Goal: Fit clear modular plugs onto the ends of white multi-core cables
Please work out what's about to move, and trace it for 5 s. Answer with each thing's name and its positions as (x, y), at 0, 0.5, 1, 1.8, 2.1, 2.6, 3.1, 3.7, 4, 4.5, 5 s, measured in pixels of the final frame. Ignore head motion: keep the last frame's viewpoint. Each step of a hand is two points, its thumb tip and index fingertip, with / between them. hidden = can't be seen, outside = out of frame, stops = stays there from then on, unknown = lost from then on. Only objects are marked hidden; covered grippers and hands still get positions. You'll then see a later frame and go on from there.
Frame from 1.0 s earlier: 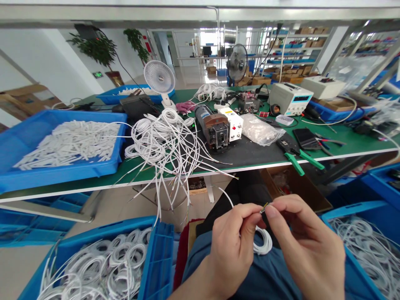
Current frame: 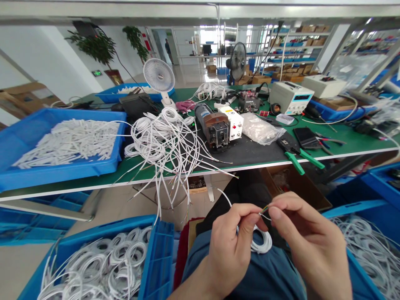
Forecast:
coiled white multi-core cable: (262, 241) (262, 241) (262, 241) (258, 242) (256, 242) (251, 243) stops
left hand: (255, 217)/(263, 216) (254, 215)/(262, 216) (249, 205)/(256, 216) (253, 215)/(262, 219) (253, 218)/(262, 219) (252, 213)/(256, 221) (248, 210)/(251, 217) (243, 209)/(249, 208) (247, 212)/(252, 214) (255, 218)/(259, 221) (257, 221)/(258, 225)
right hand: (271, 211)/(272, 213) (269, 211)/(269, 215) (266, 209)/(265, 215) (266, 220)/(261, 217) (261, 210)/(259, 212) (252, 199)/(252, 205) (251, 205)/(252, 210) (251, 212)/(253, 221) (260, 215)/(260, 211) (255, 213)/(253, 218) (248, 212)/(256, 222)

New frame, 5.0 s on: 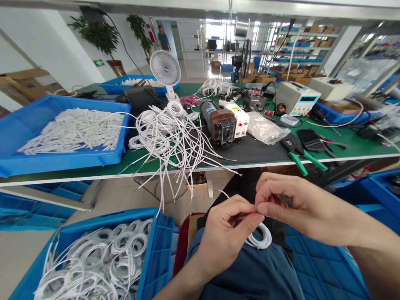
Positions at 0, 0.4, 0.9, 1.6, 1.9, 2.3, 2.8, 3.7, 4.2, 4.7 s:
left hand: (265, 216)/(265, 220) (256, 208)/(258, 213) (255, 206)/(257, 212) (253, 206)/(256, 215) (253, 205)/(256, 213) (254, 204)/(256, 213) (257, 210)/(258, 217) (252, 204)/(253, 214) (254, 208)/(255, 218) (254, 208)/(255, 216)
right hand: (257, 207)/(264, 217) (255, 195)/(262, 202) (260, 205)/(262, 206) (258, 204)/(260, 214) (259, 209)/(260, 216) (261, 209)/(261, 216) (262, 208)/(262, 204) (261, 204)/(261, 210) (262, 203)/(264, 214) (261, 210)/(262, 218)

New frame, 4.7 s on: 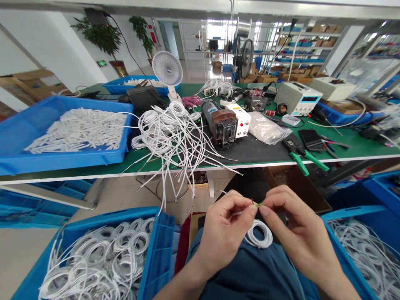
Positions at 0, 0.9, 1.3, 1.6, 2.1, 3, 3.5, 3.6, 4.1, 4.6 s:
coiled white multi-core cable: (259, 234) (262, 236) (262, 236) (263, 235) (265, 235) (264, 236) (262, 235) (262, 235) (266, 236) (268, 237)
left hand: (255, 207)/(256, 214) (260, 214)/(259, 221) (257, 211)/(260, 219) (255, 208)/(258, 219) (261, 208)/(262, 218) (259, 206)/(262, 216) (259, 205)/(261, 215) (259, 204)/(261, 215) (263, 210)/(263, 221) (262, 208)/(267, 213)
right hand: (262, 209)/(263, 216) (261, 208)/(262, 214) (262, 204)/(265, 214) (266, 207)/(266, 217) (267, 205)/(270, 215) (267, 207)/(269, 215) (265, 209)/(266, 213) (266, 210)/(266, 214) (269, 209)/(269, 211) (272, 207)/(274, 214)

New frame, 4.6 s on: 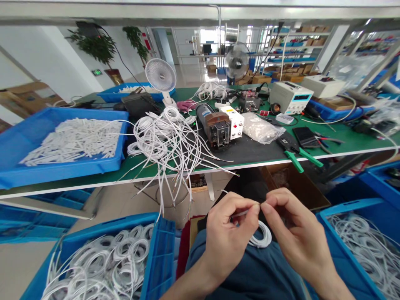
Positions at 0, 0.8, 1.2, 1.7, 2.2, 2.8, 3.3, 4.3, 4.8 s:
coiled white multi-core cable: (261, 236) (259, 235) (260, 235) (264, 226) (268, 207) (273, 186) (271, 178) (273, 183) (274, 187)
green-handled crimping tool: (296, 152) (296, 152) (296, 152) (296, 152) (296, 152) (296, 152) (296, 152) (307, 160) (302, 171)
left hand: (255, 208)/(259, 212) (258, 208)/(260, 216) (257, 209)/(258, 216) (278, 186)/(279, 193) (299, 172)/(298, 178) (295, 165)/(296, 169) (291, 162)/(291, 165) (289, 160)/(288, 165) (296, 166)/(297, 168)
right hand: (264, 205)/(266, 213) (262, 199)/(263, 210) (259, 200)/(258, 211) (279, 180)/(277, 194) (304, 171)/(298, 178) (298, 164)/(295, 171) (293, 161)/(292, 167) (316, 162)/(305, 162) (308, 179)/(298, 171)

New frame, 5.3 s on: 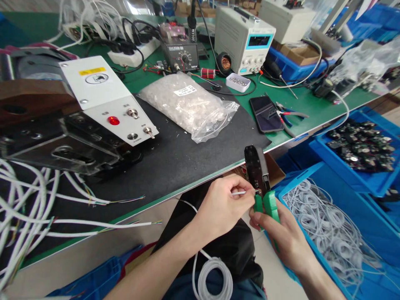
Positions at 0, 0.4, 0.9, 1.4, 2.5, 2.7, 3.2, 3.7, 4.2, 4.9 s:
coiled white multi-core cable: (214, 280) (214, 277) (216, 276) (217, 275) (196, 278) (169, 274) (135, 296) outside outside outside
green-handled crimping tool: (262, 192) (261, 191) (263, 190) (263, 191) (270, 158) (262, 152) hidden hidden hidden (210, 157)
left hand: (253, 195)/(255, 199) (253, 194)/(255, 199) (253, 194)/(256, 198) (253, 194)/(256, 197) (228, 184)/(228, 194) (195, 187)/(198, 202) (159, 196)/(165, 210) (149, 203)/(157, 219) (150, 204)/(155, 219) (154, 209)/(159, 223)
right hand: (254, 209)/(258, 217) (254, 207)/(257, 216) (255, 204)/(258, 214) (256, 207)/(259, 215) (260, 171)/(286, 153) (251, 164)/(274, 144) (216, 128)/(219, 126) (217, 123)/(221, 124) (217, 128)/(220, 128) (164, 200)/(166, 194)

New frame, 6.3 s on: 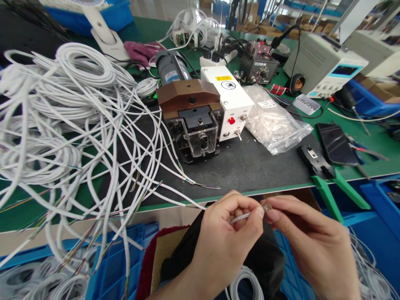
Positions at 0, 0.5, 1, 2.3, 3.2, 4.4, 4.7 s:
coiled white multi-core cable: (246, 284) (247, 285) (248, 286) (234, 290) outside (205, 299) outside
clear modular plug: (267, 208) (263, 210) (262, 210) (247, 202) (214, 204) (213, 200) (211, 201)
left hand: (260, 207)/(263, 221) (261, 210)/(265, 220) (257, 212)/(262, 219) (238, 210)/(233, 204) (210, 197)/(214, 202) (206, 205)/(215, 203) (199, 195)/(204, 191)
right hand: (267, 215)/(268, 205) (267, 217)/(265, 211) (266, 218)/(263, 213) (236, 226)/(231, 214) (217, 222)/(216, 248) (211, 218)/(207, 228) (211, 221)/(205, 229)

